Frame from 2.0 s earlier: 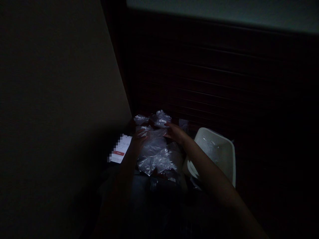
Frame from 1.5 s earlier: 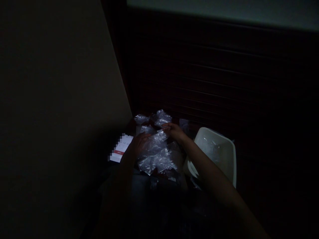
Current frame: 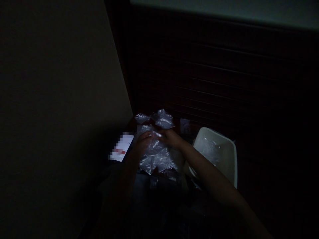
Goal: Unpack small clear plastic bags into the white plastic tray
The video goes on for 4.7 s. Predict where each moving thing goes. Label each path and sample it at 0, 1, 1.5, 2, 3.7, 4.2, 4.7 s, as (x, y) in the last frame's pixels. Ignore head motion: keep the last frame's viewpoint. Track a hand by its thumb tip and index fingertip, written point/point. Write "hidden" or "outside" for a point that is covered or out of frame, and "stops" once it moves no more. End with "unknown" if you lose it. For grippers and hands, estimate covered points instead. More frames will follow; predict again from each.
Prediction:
small clear plastic bag: (156, 140) (156, 135) (158, 134) (159, 135) (203, 155) (202, 153) (209, 152)
left hand: (154, 135)/(154, 133) (152, 140)/(150, 129) (154, 138)/(154, 132) (155, 138)/(155, 135) (148, 136)/(150, 134) (150, 134)/(152, 133) (147, 134)/(149, 132)
right hand: (157, 139)/(155, 136) (159, 134)/(160, 133) (159, 134)/(160, 132) (158, 133)/(160, 135) (196, 153)/(195, 147) (196, 146)/(196, 149) (204, 135)/(201, 133)

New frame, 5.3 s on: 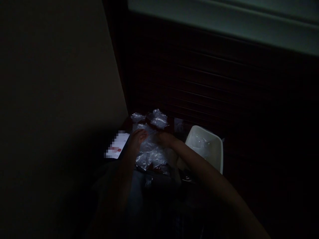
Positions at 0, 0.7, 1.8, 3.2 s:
small clear plastic bag: (150, 141) (152, 142) (155, 132) (156, 125)

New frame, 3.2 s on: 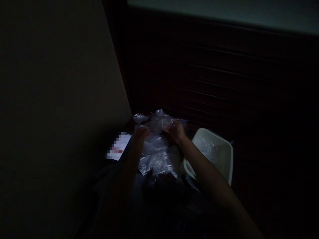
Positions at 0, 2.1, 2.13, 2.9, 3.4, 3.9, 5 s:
small clear plastic bag: (159, 125) (154, 124) (154, 124) (156, 133) (150, 126) (150, 125) (152, 127)
right hand: (170, 121)/(167, 120) (167, 121)/(165, 123) (167, 121)/(165, 123) (165, 121)/(164, 125) (161, 128)/(161, 128) (164, 125)/(161, 126) (163, 123)/(163, 126)

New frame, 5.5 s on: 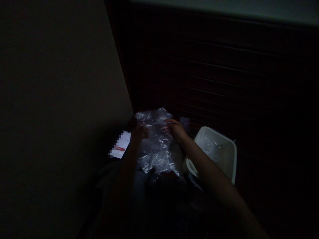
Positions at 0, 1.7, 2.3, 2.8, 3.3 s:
small clear plastic bag: (154, 126) (157, 130) stops
right hand: (167, 124)/(165, 121) (168, 122)/(169, 117) (165, 128)/(165, 126) stops

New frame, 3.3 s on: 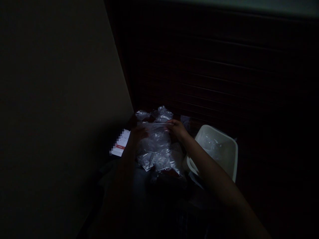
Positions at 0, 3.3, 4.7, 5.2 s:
left hand: (147, 128)/(146, 128) (148, 130)/(146, 127) (149, 133)/(147, 130) (139, 123)/(145, 125)

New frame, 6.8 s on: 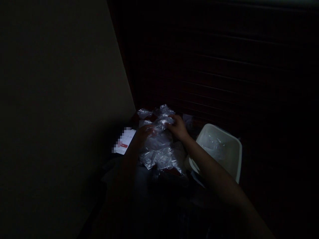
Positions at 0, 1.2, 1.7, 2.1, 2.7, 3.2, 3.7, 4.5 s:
small clear plastic bag: (160, 125) (160, 129) (161, 128) (162, 130) (163, 126) (225, 122) (205, 150) (210, 153)
left hand: (154, 129)/(154, 127) (158, 129)/(157, 126) (158, 130)/(158, 129) (156, 132)/(155, 130) (152, 131)/(154, 129) (151, 132)/(153, 129) (148, 131)/(151, 128) (183, 140)/(180, 142)
right hand: (167, 124)/(167, 117) (163, 126)/(164, 127) (164, 124)/(166, 124) (164, 124)/(165, 128) (164, 123)/(166, 125) (230, 124)/(226, 119) (197, 149)/(198, 143) (240, 151)/(240, 148)

